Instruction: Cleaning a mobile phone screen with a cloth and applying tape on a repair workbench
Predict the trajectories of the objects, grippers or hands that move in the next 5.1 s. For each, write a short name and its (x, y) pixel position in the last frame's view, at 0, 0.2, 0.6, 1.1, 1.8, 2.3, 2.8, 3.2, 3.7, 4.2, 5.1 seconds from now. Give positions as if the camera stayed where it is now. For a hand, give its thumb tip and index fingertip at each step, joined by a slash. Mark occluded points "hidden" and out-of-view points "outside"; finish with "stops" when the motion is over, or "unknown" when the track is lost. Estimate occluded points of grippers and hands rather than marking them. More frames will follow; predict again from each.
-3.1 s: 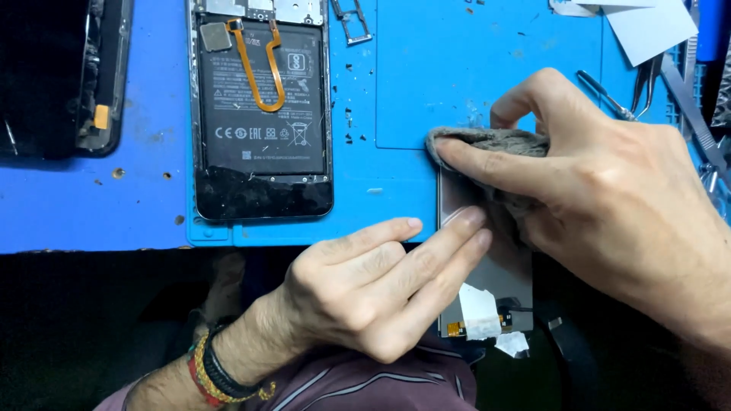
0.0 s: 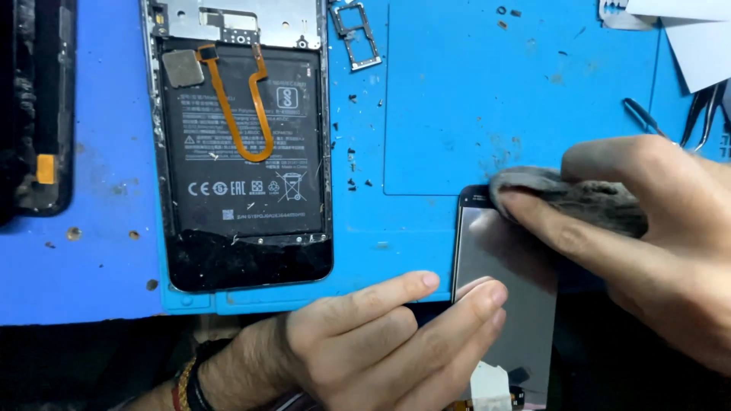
phone display panel with silver back: (504, 306) (512, 305) (522, 310) (523, 318) (527, 346) outside (696, 265) (709, 260) (605, 228) (595, 219) (598, 214)
grey cleaning cloth: hidden hidden (686, 217) (644, 231) (725, 257) outside outside outside outside (726, 296) (687, 304)
left hand: (479, 334)/(497, 317) (486, 334)/(500, 315) (491, 345)/(509, 320) (493, 356)/(508, 325) outside outside (663, 260)/(639, 231) (679, 333)/(725, 240) (669, 280)/(663, 204) (665, 264)/(648, 197) (689, 235)/(661, 192)

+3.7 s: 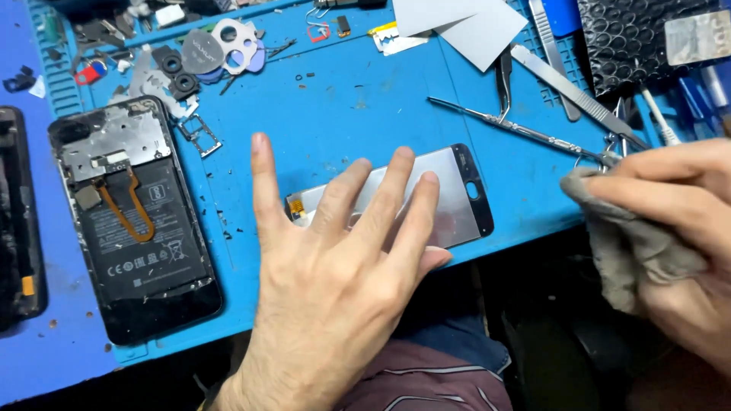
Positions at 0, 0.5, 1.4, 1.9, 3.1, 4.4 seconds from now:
grey cleaning cloth: (628, 237) (600, 231) (577, 248) (519, 184) (533, 183) (531, 161)
left hand: (460, 235)/(423, 178) (453, 223)/(423, 175) (454, 195)/(437, 167) (467, 204)/(441, 168) (467, 213)/(436, 168) (467, 204)/(437, 164)
right hand: (602, 213)/(592, 173) (572, 248)/(541, 224) (552, 278)/(509, 232) (516, 217)/(485, 160) (558, 198)/(491, 157) (560, 189)/(494, 142)

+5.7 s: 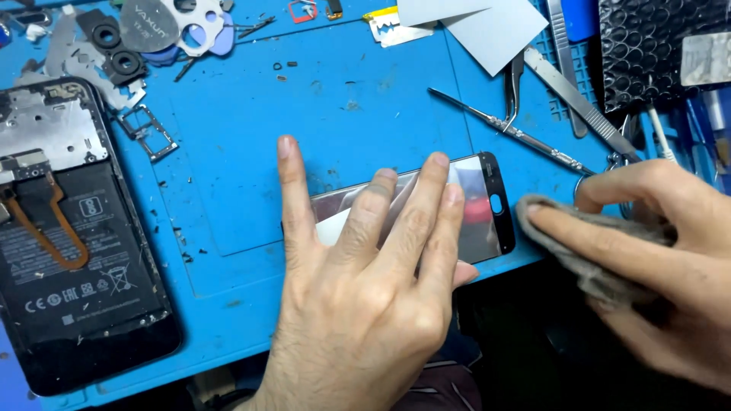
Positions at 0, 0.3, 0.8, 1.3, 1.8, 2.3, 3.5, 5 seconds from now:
grey cleaning cloth: (594, 251) (569, 201) (538, 183) (540, 177) (533, 170) (528, 174) (548, 196) (551, 204)
left hand: (489, 254)/(456, 186) (481, 250)/(446, 192) (476, 232)/(444, 183) (476, 230)/(447, 185) (472, 231)/(444, 179) (473, 227)/(448, 183) (490, 253)/(457, 189) (481, 255)/(453, 184)
right hand: (572, 285)/(531, 200) (536, 205)/(524, 166) (520, 202)/(498, 167) (519, 186)/(495, 153) (533, 201)/(500, 150) (537, 224)/(508, 163) (548, 210)/(497, 170) (540, 201)/(496, 173)

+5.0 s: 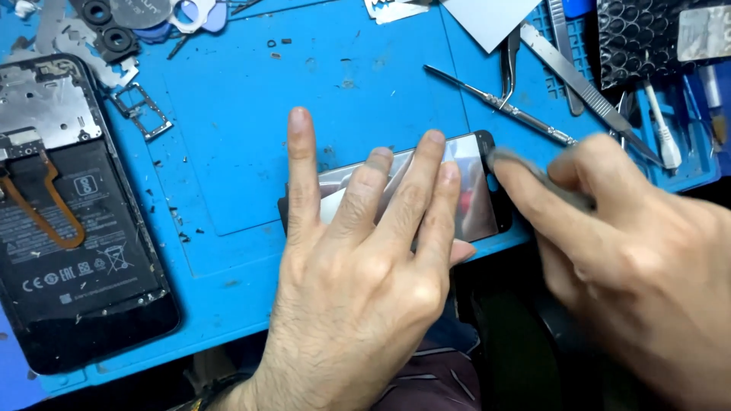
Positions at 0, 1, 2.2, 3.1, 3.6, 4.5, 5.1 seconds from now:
grey cleaning cloth: (548, 185) (542, 193) (546, 198) (555, 203) (554, 203) (564, 228) (559, 239)
left hand: (480, 235)/(451, 165) (467, 235)/(440, 161) (465, 243)/(439, 164) (467, 238)/(441, 162) (464, 235)/(436, 169) (462, 246)/(437, 167) (457, 247)/(433, 169)
right hand: (538, 183)/(494, 156) (532, 201)/(500, 169) (538, 209)/(504, 172) (549, 223)/(511, 184) (541, 231)/(507, 184) (552, 244)/(508, 204) (559, 255)/(508, 210)

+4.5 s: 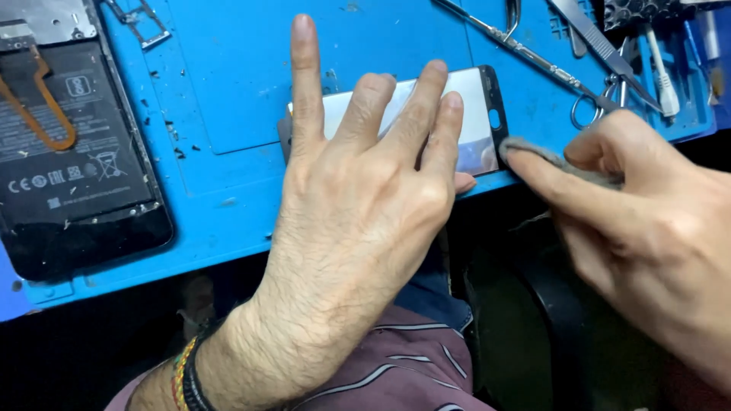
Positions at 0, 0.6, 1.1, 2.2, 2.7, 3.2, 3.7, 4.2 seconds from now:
grey cleaning cloth: (567, 164) (561, 177) (559, 184) (563, 180) (606, 165) (596, 182) (554, 173) (542, 159)
right hand: (554, 183)/(512, 142) (561, 194)/(511, 149) (567, 205)/(522, 149) (566, 197)/(514, 151) (598, 178)/(553, 125) (593, 206)/(535, 154) (545, 223)/(503, 161) (551, 196)/(506, 142)

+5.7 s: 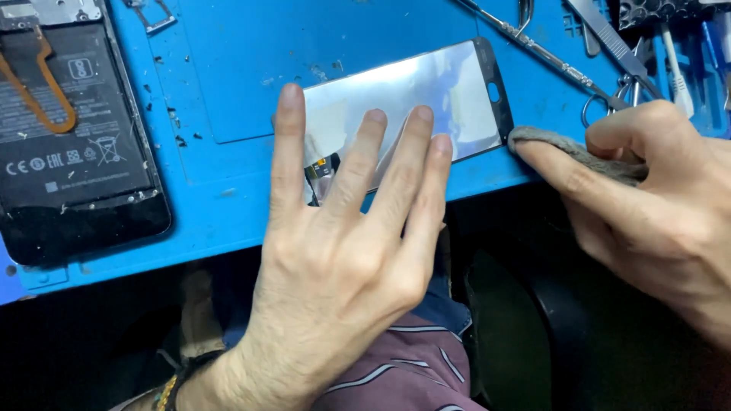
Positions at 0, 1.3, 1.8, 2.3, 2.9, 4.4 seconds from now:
phone display panel with silver back: (395, 118) (396, 121) (391, 130) (374, 115) (403, 153) (389, 134)
grey cleaning cloth: (580, 153) (559, 155) (635, 141) (677, 175) (598, 132) (578, 108)
left hand: (440, 180)/(442, 138) (435, 179)/(446, 142) (447, 186)/(434, 158) (404, 161)/(414, 154) (427, 210)/(440, 140) (426, 138)/(397, 110)
right hand: (571, 172)/(533, 135) (560, 189)/(507, 132) (626, 159)/(610, 98) (655, 208)/(659, 177) (596, 188)/(571, 136) (557, 129)/(556, 110)

